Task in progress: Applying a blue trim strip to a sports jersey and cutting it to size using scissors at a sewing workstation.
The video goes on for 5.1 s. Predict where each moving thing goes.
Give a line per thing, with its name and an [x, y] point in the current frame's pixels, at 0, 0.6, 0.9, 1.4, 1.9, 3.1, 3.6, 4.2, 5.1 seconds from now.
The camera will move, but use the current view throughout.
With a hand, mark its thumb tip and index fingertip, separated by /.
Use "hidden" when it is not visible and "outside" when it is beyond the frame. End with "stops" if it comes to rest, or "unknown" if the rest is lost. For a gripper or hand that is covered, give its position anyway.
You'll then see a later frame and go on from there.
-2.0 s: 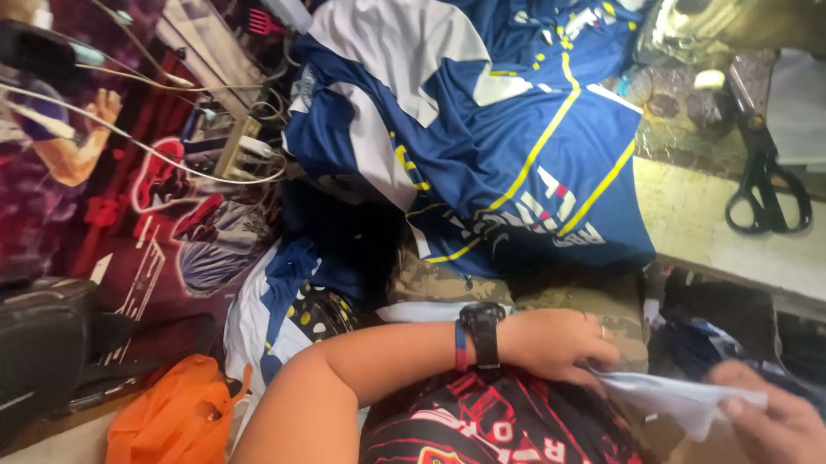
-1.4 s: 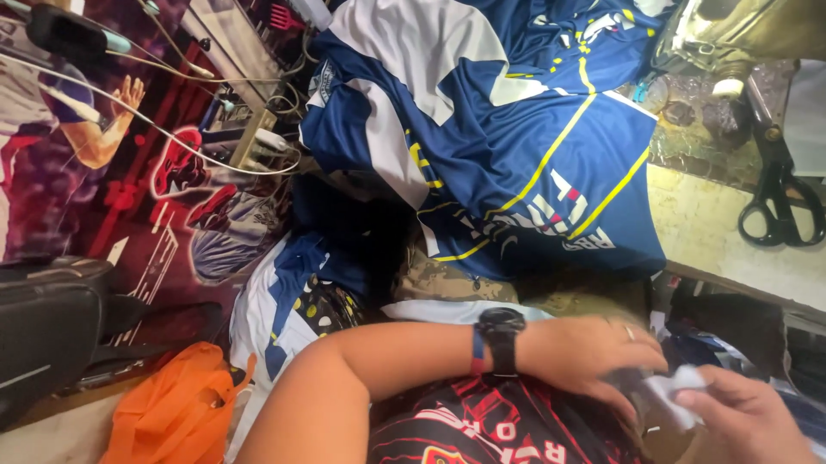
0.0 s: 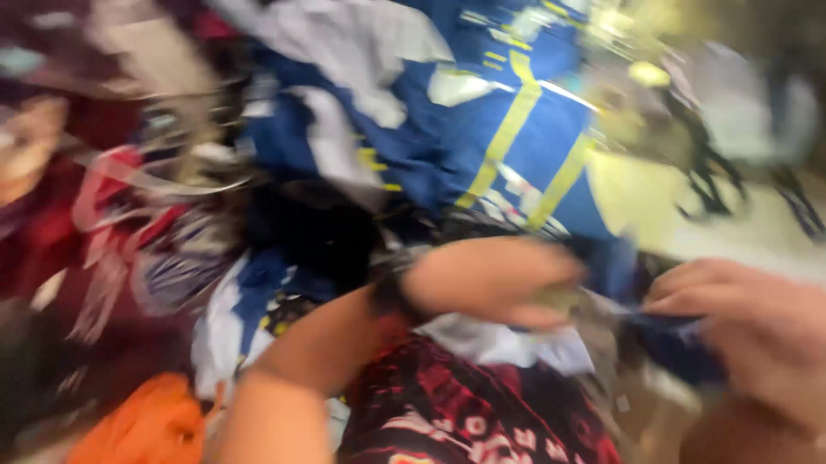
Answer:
blue fabric trim strip: [632, 316] [560, 228] [544, 217] [539, 212] [543, 209] [550, 194] [544, 196] [532, 235] [486, 185]
left hand: [560, 331]/[573, 301] [541, 223]/[556, 209] [538, 207]/[544, 193] [531, 189]/[534, 177] [535, 183]/[538, 177] [545, 206]/[541, 200] [544, 217]/[548, 200] [535, 255]/[538, 237] [495, 120]/[493, 110]
right hand: [684, 315]/[634, 303] [586, 217]/[583, 211] [578, 201]/[587, 194] [579, 188]/[585, 181] [583, 189]/[581, 185] [570, 202]/[574, 193] [561, 207]/[572, 194] [553, 250]/[582, 242] [531, 243]/[542, 213]

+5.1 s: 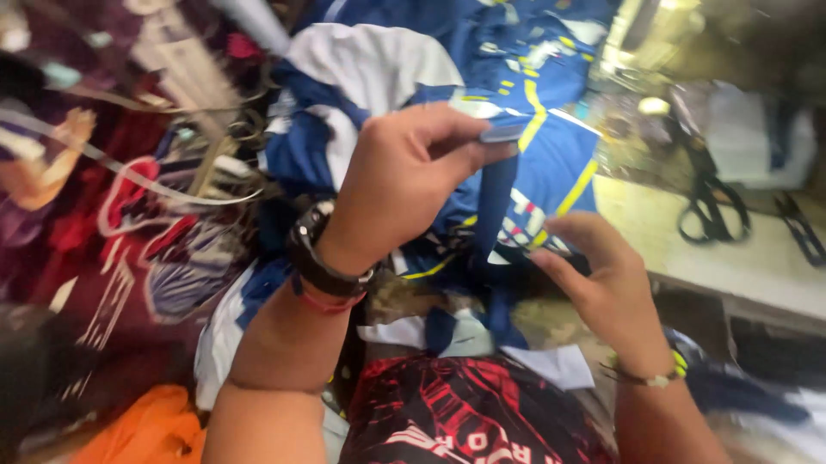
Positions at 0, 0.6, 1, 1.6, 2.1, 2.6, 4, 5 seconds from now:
blue fabric trim strip: [494, 206] [535, 232] [530, 253] [529, 219] [510, 222] [517, 226] [511, 203] [574, 184]
blue and white sports jersey: [445, 116] [445, 116] [445, 116] [445, 116] [445, 116] [445, 116] [445, 116] [472, 108]
left hand: [505, 146]/[502, 137] [546, 215]/[545, 216] [539, 213]/[544, 211] [514, 168]/[517, 153] [503, 167]/[502, 165] [512, 172]/[515, 164] [512, 132]/[505, 113] [583, 146]/[580, 142]
right hand: [535, 261]/[546, 233] [516, 277]/[540, 266] [521, 289]/[547, 272] [519, 256]/[541, 246] [519, 265]/[520, 266] [516, 265]/[527, 260] [518, 257]/[536, 249] [566, 225]/[563, 220]

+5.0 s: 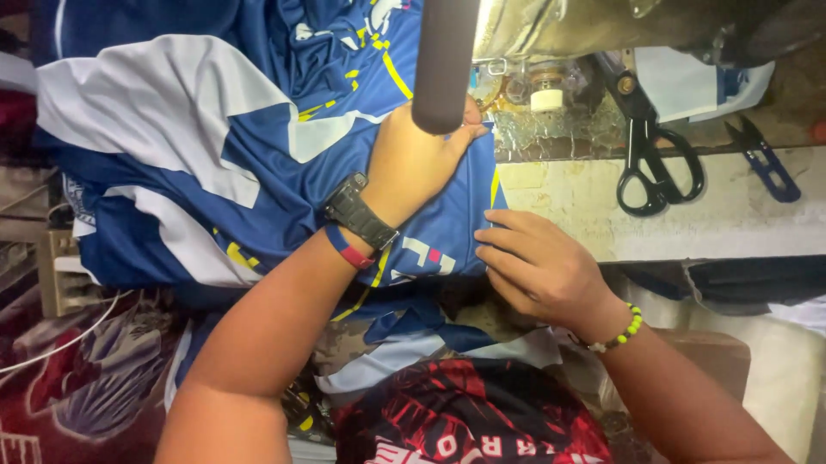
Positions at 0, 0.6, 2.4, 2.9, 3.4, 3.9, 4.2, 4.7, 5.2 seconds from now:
blue fabric trim strip: [481, 193] [479, 205] [472, 216] [474, 208] [471, 181] [460, 225] [474, 248] [498, 242] [470, 256]
blue and white sports jersey: [290, 174] [300, 175] [283, 180] [285, 178] [284, 187] [283, 199] stops
left hand: [483, 127]/[477, 124] [481, 129]/[474, 124] [468, 135]/[474, 97] [472, 143]/[464, 112] [453, 204]/[433, 193] [449, 344]/[434, 321] [489, 431]/[487, 397] [452, 374]/[455, 352] [462, 289]/[473, 298]
right hand: [480, 261]/[476, 253] [480, 211]/[487, 160] [789, 171]/outside [781, 159]/outside [506, 246]/[519, 237] [528, 309]/[537, 294] [489, 352]/[481, 335] [525, 338]/[526, 325] [458, 408]/[501, 408]

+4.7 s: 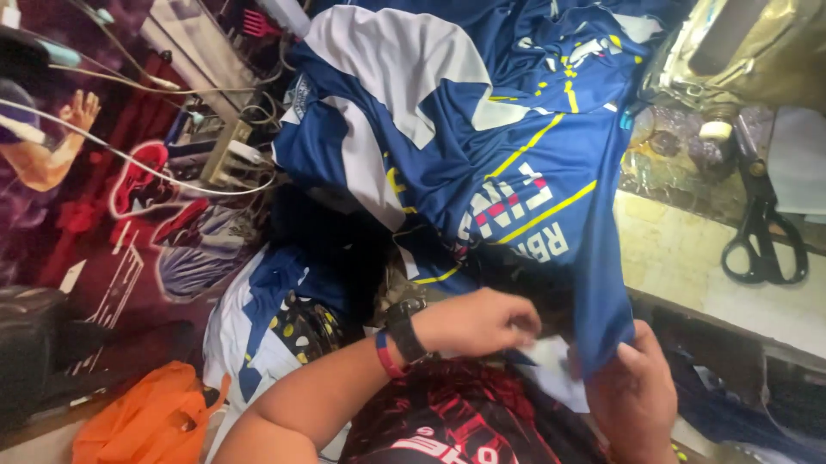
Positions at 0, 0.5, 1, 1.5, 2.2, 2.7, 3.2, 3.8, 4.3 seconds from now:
blue fabric trim strip: [603, 258] [585, 251] [592, 252] [602, 230] [689, 219] [612, 208] [615, 208] [612, 208] [615, 190]
blue and white sports jersey: [458, 148] [458, 148] [458, 148] [458, 148] [460, 153] [469, 140] [476, 136] [479, 136] [491, 109]
left hand: [533, 342]/[535, 331] [573, 269]/[575, 285] [598, 264]/[583, 279] [603, 267]/[603, 286] [583, 290]/[609, 251] [615, 203]/[621, 171] [612, 211]/[609, 173] [599, 219]/[600, 188] [607, 174]/[604, 151]
right hand: [598, 348]/[602, 339] [522, 378]/[561, 394] [542, 385]/[547, 390] [696, 195]/[698, 181] [725, 203]/[697, 177] [625, 249]/[602, 235] [624, 254]/[608, 243] [606, 263]/[601, 242] [616, 222]/[607, 206]

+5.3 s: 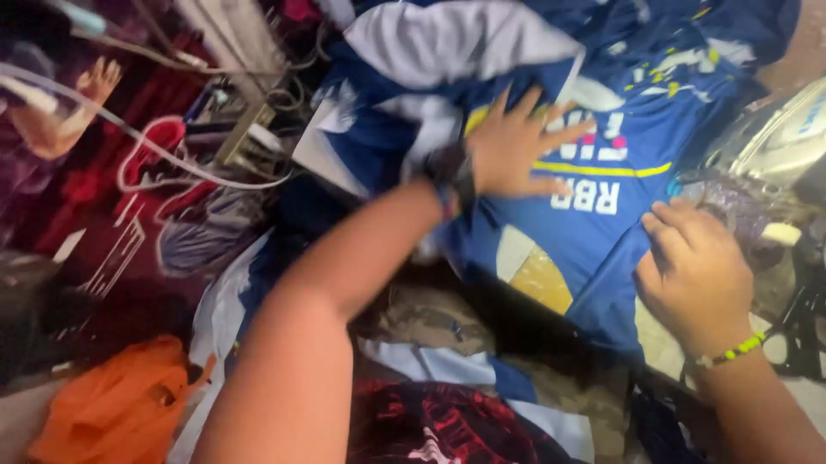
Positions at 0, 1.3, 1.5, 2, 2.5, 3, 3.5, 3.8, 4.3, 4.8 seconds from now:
blue fabric trim strip: [619, 264] [614, 311] [611, 312] [595, 304] [608, 308] [608, 309] [606, 309] [610, 313] [610, 314] [634, 309]
blue and white sports jersey: [529, 174] [513, 176] stops
left hand: [573, 205]/[589, 129] [554, 364]/[553, 355] [578, 357]/[577, 356] [589, 342]/[583, 352] [596, 354]/[582, 369] [591, 350]/[580, 362] [589, 348]/[577, 361] [596, 346]/[583, 362] [603, 341]/[592, 361] [636, 355]/[612, 369]
right hand: [652, 254]/[646, 224] [544, 425]/[572, 447] [527, 439]/[547, 453] [517, 449]/outside [525, 449]/outside [536, 451]/[544, 456] [534, 453]/[541, 453] [523, 463]/outside outside [674, 294]/[663, 263]

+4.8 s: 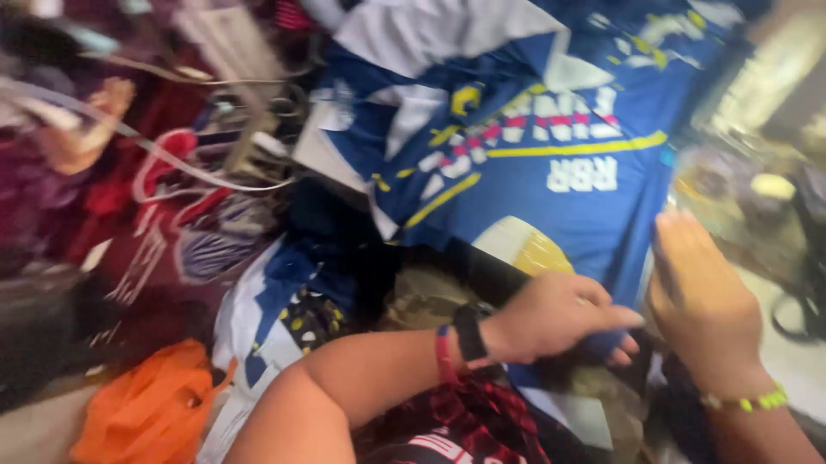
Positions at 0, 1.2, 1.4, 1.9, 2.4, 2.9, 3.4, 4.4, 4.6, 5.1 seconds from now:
blue fabric trim strip: [635, 271] [623, 268] [635, 251] [636, 254] [637, 241] [635, 237] [635, 257] [609, 286] [621, 288] [651, 258]
blue and white sports jersey: [510, 142] [509, 148] [501, 144] [500, 147] [497, 137] [504, 114] [498, 112] [496, 140] stops
left hand: [638, 315]/[616, 331] [639, 243]/[637, 228] [640, 216]/[639, 194] [640, 227]/[629, 207] [626, 221]/[624, 208] [641, 179]/[642, 162] [631, 187]/[613, 193] [602, 305]/[606, 322] [621, 303]/[616, 322] [665, 322]/[646, 321]
right hand: [675, 253]/[662, 224] [635, 278]/[620, 263] [643, 285]/[623, 271] [648, 295]/[631, 275] [642, 291]/[626, 269] [645, 254]/[633, 225] [628, 323]/[629, 325] [524, 440]/outside [538, 457]/outside [676, 261]/[656, 235]

